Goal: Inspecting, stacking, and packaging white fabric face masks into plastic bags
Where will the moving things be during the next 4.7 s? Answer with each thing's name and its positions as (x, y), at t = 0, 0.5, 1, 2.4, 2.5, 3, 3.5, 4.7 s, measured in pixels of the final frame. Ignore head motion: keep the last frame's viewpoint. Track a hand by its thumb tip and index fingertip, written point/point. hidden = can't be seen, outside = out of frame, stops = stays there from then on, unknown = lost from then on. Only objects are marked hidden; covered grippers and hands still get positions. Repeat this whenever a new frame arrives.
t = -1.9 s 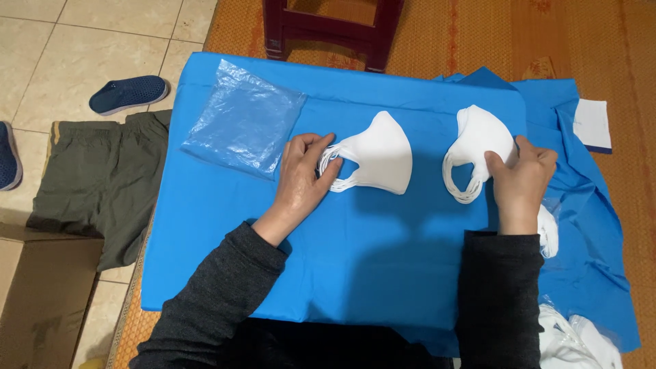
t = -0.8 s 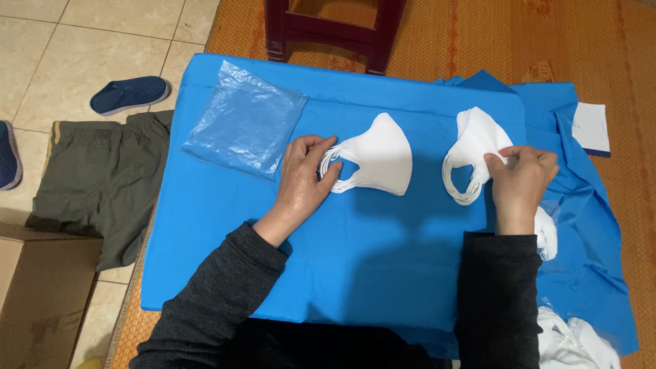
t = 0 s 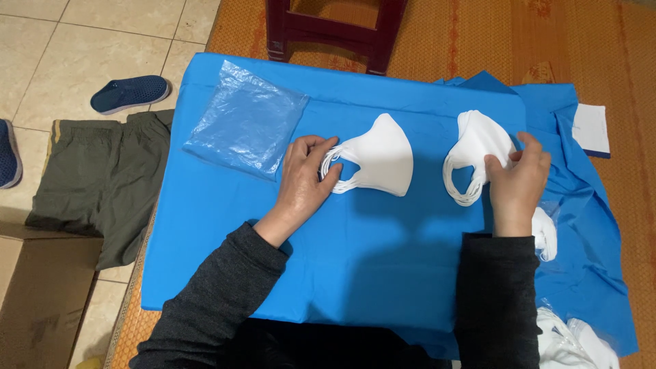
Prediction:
white fabric face mask: (483, 141) (483, 143) (477, 146) (381, 153) (382, 154) (380, 156) (383, 150) (383, 150)
right hand: (489, 161)/(520, 133) (492, 162)/(530, 132) (505, 152)/(511, 141) (412, 166)/(411, 141) (409, 167)/(406, 146) (409, 165)/(401, 148) (483, 147)/(482, 134) (499, 160)/(513, 147)

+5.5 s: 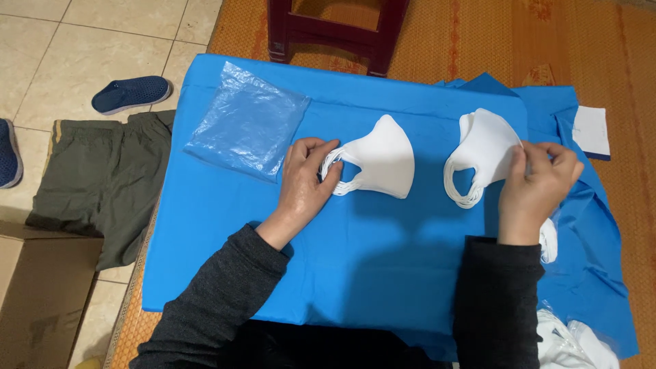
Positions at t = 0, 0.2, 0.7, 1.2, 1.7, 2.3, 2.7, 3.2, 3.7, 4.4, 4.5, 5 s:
white fabric face mask: (488, 146) (487, 144) (411, 162) (389, 151) (384, 155) stops
left hand: (337, 163)/(336, 142) (343, 164)/(340, 138) (366, 203)/(356, 139) (336, 161)/(339, 134) (333, 163)/(339, 140) (339, 164)/(338, 142) (338, 164)/(335, 139) (337, 163)/(335, 139) (338, 164)/(336, 140) (338, 165)/(336, 141) (338, 165)/(337, 141) (357, 179)/(348, 133)
right hand: (522, 147)/(521, 143) (523, 147)/(526, 140) (445, 167)/(446, 163) (421, 161)/(428, 135) (413, 165)/(408, 148) (441, 151)/(439, 140) (499, 157)/(528, 131) (490, 159)/(519, 134) (491, 159)/(504, 152) (503, 155)/(519, 132) (513, 157)/(510, 144) (507, 154)/(515, 152)

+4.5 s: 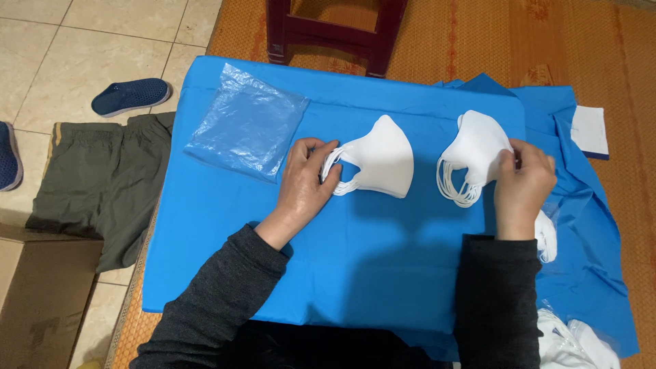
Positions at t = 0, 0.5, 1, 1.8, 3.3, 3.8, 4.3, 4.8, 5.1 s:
white fabric face mask: (482, 146) (477, 150) (399, 148) (386, 153) stops
left hand: (336, 166)/(335, 142) (355, 179)/(346, 134) (352, 175)/(351, 135) (334, 163)/(338, 139) (340, 164)/(337, 141) stops
right hand: (511, 156)/(508, 143) (505, 154)/(512, 152) (429, 161)/(437, 136) (417, 164)/(416, 143) (496, 158)/(519, 140) (494, 160)/(512, 143) (494, 159)/(511, 150) (497, 161)/(518, 128) (504, 162)/(506, 128)

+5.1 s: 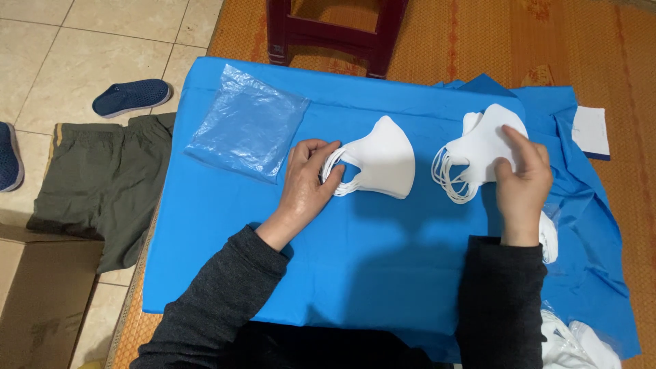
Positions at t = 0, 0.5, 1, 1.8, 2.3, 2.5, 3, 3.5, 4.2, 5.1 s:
white fabric face mask: (489, 145) (443, 153) (397, 152) (385, 157) (388, 159) (384, 154) stops
white fabric face mask: hidden hidden (490, 146) (490, 146) (490, 146) (490, 146) (484, 145) (485, 143) (490, 145) (413, 163)
left hand: (339, 167)/(337, 143) (352, 185)/(347, 133) (345, 169)/(341, 130) (338, 163)/(342, 142) (342, 169)/(342, 142) (343, 168)/(340, 141) (340, 163)/(340, 140) (340, 164)/(340, 141) (340, 165)/(339, 141) (365, 191)/(366, 148)
right hand: (504, 163)/(506, 128) (479, 168)/(477, 147) (430, 162)/(426, 143) (409, 163)/(400, 148) (410, 164)/(405, 147) (467, 149)/(466, 133) (494, 162)/(516, 146) (493, 161)/(509, 153) (503, 162)/(520, 123) (440, 171)/(444, 150)

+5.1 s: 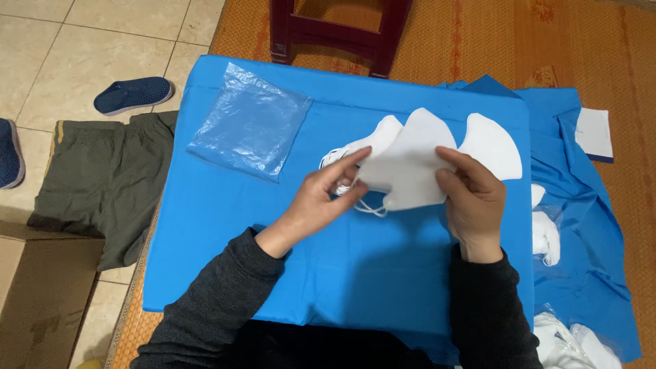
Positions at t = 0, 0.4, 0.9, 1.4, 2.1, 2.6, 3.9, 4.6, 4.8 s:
white fabric face mask: (415, 164) (400, 159) (394, 154) (391, 153) stops
left hand: (367, 192)/(368, 149) (344, 166)/(344, 132) (339, 162)/(343, 137) (338, 159)/(342, 139) (338, 160)/(344, 144) (337, 159)/(343, 144) (349, 166)/(338, 135) stops
right hand: (442, 172)/(446, 151) (430, 166)/(426, 150) (425, 159)/(417, 145) (422, 155)/(413, 142) (419, 155)/(410, 143) (418, 154)/(409, 142) (494, 161)/(527, 141) (492, 162)/(515, 147) (493, 163)/(515, 152)

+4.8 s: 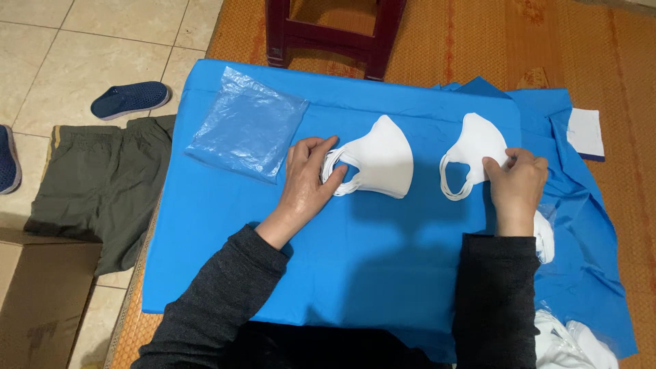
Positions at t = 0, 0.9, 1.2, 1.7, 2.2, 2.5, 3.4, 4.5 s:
white fabric face mask: (481, 145) (484, 145) (481, 147) (474, 147) (399, 148) (386, 152) stops
left hand: (343, 168)/(334, 137) (343, 169)/(336, 139) (343, 169)/(335, 139) (355, 183)/(345, 130) (340, 166)/(335, 130) (334, 161)/(337, 135) (337, 168)/(339, 142) (342, 168)/(339, 144)
right hand: (486, 162)/(508, 151) (486, 163)/(514, 141) (506, 154)/(510, 147) (499, 156)/(499, 158) (428, 160)/(436, 133) (417, 162)/(418, 139) (406, 165)/(399, 150) (486, 161)/(511, 135)

